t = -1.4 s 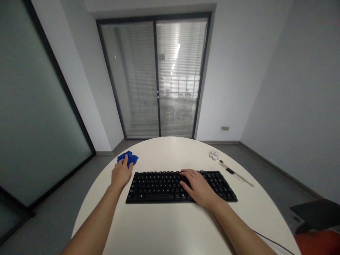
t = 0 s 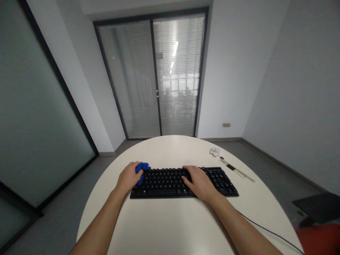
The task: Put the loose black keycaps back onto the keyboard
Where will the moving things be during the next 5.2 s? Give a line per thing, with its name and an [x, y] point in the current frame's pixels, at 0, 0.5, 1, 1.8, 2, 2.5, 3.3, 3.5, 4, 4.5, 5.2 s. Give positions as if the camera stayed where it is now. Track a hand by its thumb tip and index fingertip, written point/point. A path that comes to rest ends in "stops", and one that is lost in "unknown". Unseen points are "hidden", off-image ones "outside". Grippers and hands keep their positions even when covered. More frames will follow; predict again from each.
blue cleaning cloth: [141, 171] [142, 178] [151, 172] [157, 175] [157, 177] [148, 178] [152, 188] [163, 182] [166, 180] [167, 180] [163, 184]
left hand: [140, 169]/[142, 164] [142, 179]/[141, 173] [151, 177]/[157, 167] [158, 172]/[159, 163] [156, 173]/[159, 164] [142, 165]/[149, 163] [143, 169]/[145, 170] [145, 168]/[147, 167] [151, 171]/[155, 169] [149, 169]/[152, 167] [146, 168]/[152, 169]
right hand: [184, 176]/[183, 168] [184, 176]/[183, 169] [184, 176]/[182, 169] [184, 176]/[181, 169] [178, 179]/[176, 168] [146, 191]/[145, 171] [153, 199]/[149, 184] [163, 189]/[161, 177] [161, 191]/[161, 174] [163, 188]/[162, 175] [161, 193]/[157, 184]

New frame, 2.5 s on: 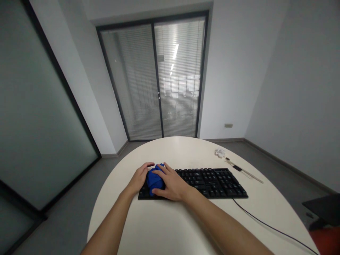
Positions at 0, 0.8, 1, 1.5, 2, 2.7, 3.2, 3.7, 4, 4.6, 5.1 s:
blue cleaning cloth: [156, 179] [160, 190] [171, 183] [174, 182] [174, 181] [170, 185] [160, 175] [169, 172] [180, 171] [187, 173] [167, 180]
left hand: [148, 167]/[155, 164] [150, 170]/[151, 171] [151, 169]/[153, 168] [157, 173]/[160, 171] [155, 171]/[157, 168] [152, 170]/[158, 170] stops
right hand: [154, 193]/[152, 172] [161, 201]/[157, 185] [171, 191]/[168, 179] [169, 193]/[168, 176] [171, 190]/[169, 177] [169, 195]/[165, 185] [161, 180]/[157, 171] [171, 176]/[165, 169] [184, 175]/[177, 168] [187, 174]/[184, 168] [166, 183]/[162, 177]

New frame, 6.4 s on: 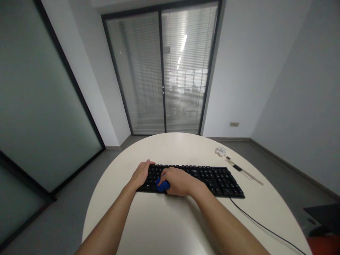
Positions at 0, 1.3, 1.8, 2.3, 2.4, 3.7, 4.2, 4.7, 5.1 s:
blue cleaning cloth: [163, 185] [163, 182] [185, 180] [176, 175] [181, 177] [166, 164] [170, 166] [180, 167] [193, 167]
left hand: [149, 160]/[154, 164] [148, 158]/[155, 164] [153, 161]/[157, 164] [155, 166]/[156, 164] stops
right hand: [169, 188]/[159, 187] [167, 189]/[158, 184] [187, 185]/[182, 181] [180, 181]/[171, 177] [186, 182]/[180, 181] [166, 169]/[162, 162] [171, 170]/[166, 166] [183, 170]/[177, 166] [196, 170]/[188, 166]

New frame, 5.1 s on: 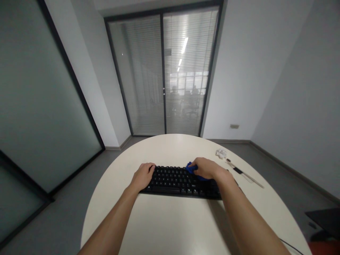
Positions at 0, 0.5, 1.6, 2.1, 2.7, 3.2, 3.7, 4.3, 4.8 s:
blue cleaning cloth: [193, 169] [196, 172] [196, 181] [199, 188] [187, 186] [176, 194] [182, 196] [204, 177] [211, 178]
right hand: [197, 172]/[188, 168] [200, 174]/[193, 169] [204, 189]/[191, 185] [203, 193]/[190, 185] [187, 191]/[177, 181] [168, 206]/[158, 191] [188, 205]/[174, 201] [203, 177]/[197, 168] [210, 176]/[208, 172]

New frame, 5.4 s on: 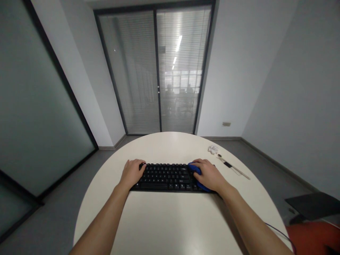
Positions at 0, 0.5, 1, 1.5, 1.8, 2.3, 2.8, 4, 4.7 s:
blue cleaning cloth: [198, 174] [198, 176] [202, 177] [206, 188] [209, 179] [211, 179] [221, 190] [214, 147] hidden
left hand: [145, 165]/[146, 164] [159, 171]/[159, 164] stops
right hand: [197, 173]/[189, 166] [198, 178]/[189, 173] [201, 177]/[194, 172] [205, 187]/[201, 186] [205, 177]/[200, 174] [210, 177]/[203, 169] [216, 183]/[213, 180] [213, 145]/[217, 136] unknown

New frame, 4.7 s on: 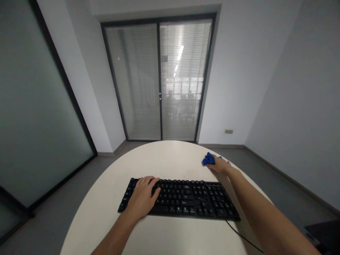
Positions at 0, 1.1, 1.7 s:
black wired keyboard: [177, 198] [212, 199] [211, 183]
left hand: [159, 187]/[160, 180] [160, 190]/[164, 184] [161, 194]/[163, 184]

